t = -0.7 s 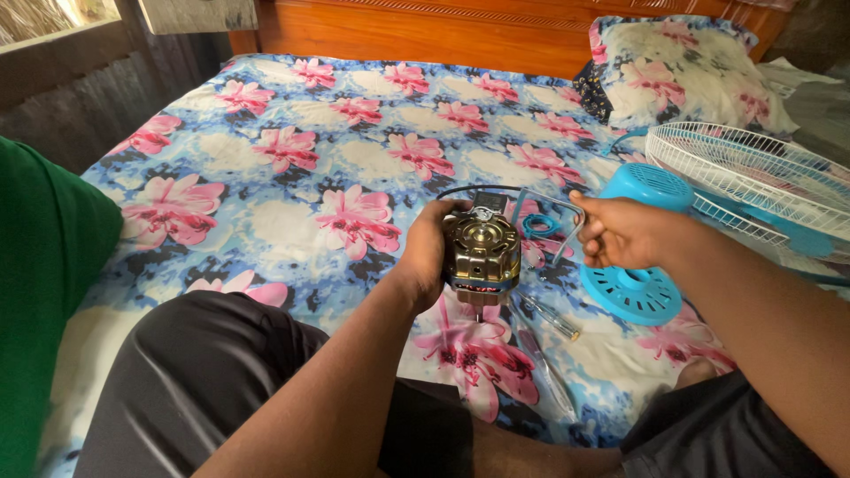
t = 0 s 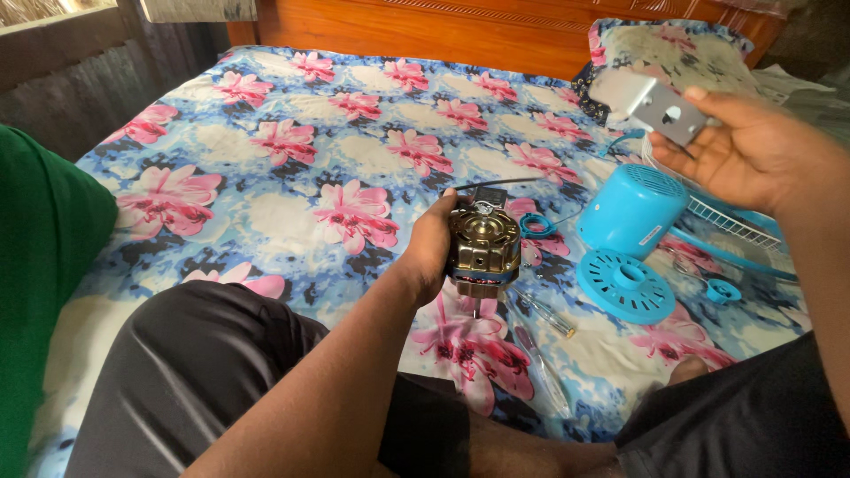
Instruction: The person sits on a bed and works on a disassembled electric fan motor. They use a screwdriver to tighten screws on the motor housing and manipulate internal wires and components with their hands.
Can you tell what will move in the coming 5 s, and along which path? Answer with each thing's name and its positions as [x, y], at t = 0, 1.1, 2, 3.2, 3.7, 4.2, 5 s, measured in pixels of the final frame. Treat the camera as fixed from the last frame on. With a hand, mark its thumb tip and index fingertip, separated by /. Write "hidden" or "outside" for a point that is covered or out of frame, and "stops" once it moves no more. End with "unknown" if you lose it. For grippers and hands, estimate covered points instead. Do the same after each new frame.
U-shaped metal bracket: [653, 104] [564, 184] [514, 179] [501, 212] stops
left hand: [450, 192]/[475, 203] [456, 195]/[472, 188] [440, 189]/[464, 207] [493, 218]/[480, 205] [481, 211]/[475, 209] [480, 213]/[478, 213] [471, 212]/[480, 214]
right hand: [694, 94]/[671, 103] [587, 176]/[578, 173] [530, 193]/[536, 171] [528, 220]/[522, 205] [533, 225]/[523, 207] [529, 224]/[523, 225] [529, 226]/[528, 226]

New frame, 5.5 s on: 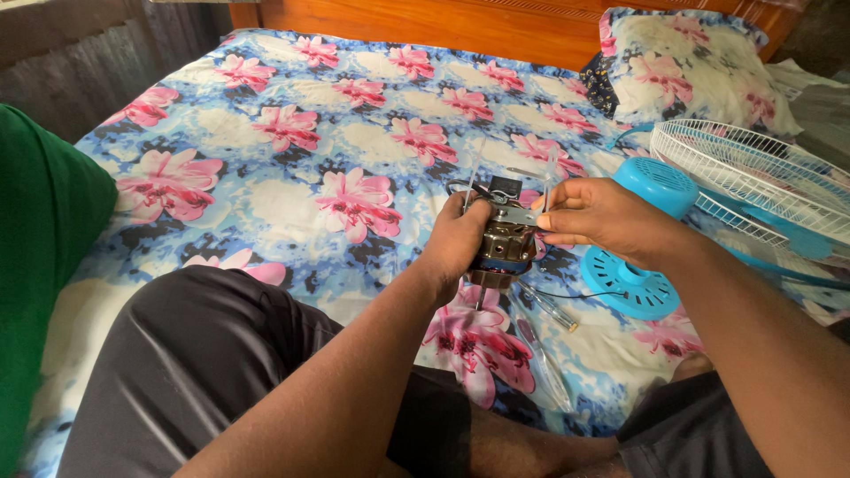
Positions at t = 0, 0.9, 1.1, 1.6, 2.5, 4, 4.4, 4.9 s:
U-shaped metal bracket: [510, 208] [520, 212] [519, 213] [517, 212] [526, 213] [643, 89] [641, 94] [627, 103]
left hand: [489, 206]/[490, 202] [501, 215]/[495, 204] [498, 214]/[502, 206] [494, 212]/[500, 209] [505, 212]/[503, 204] [529, 225]/[501, 201] stops
right hand: [542, 220]/[542, 218] [553, 228]/[547, 222] [553, 227]/[549, 226] [552, 228]/[553, 229] [558, 231]/[543, 219] [673, 119]/[642, 128] [662, 125]/[640, 129] [656, 126]/[632, 135]

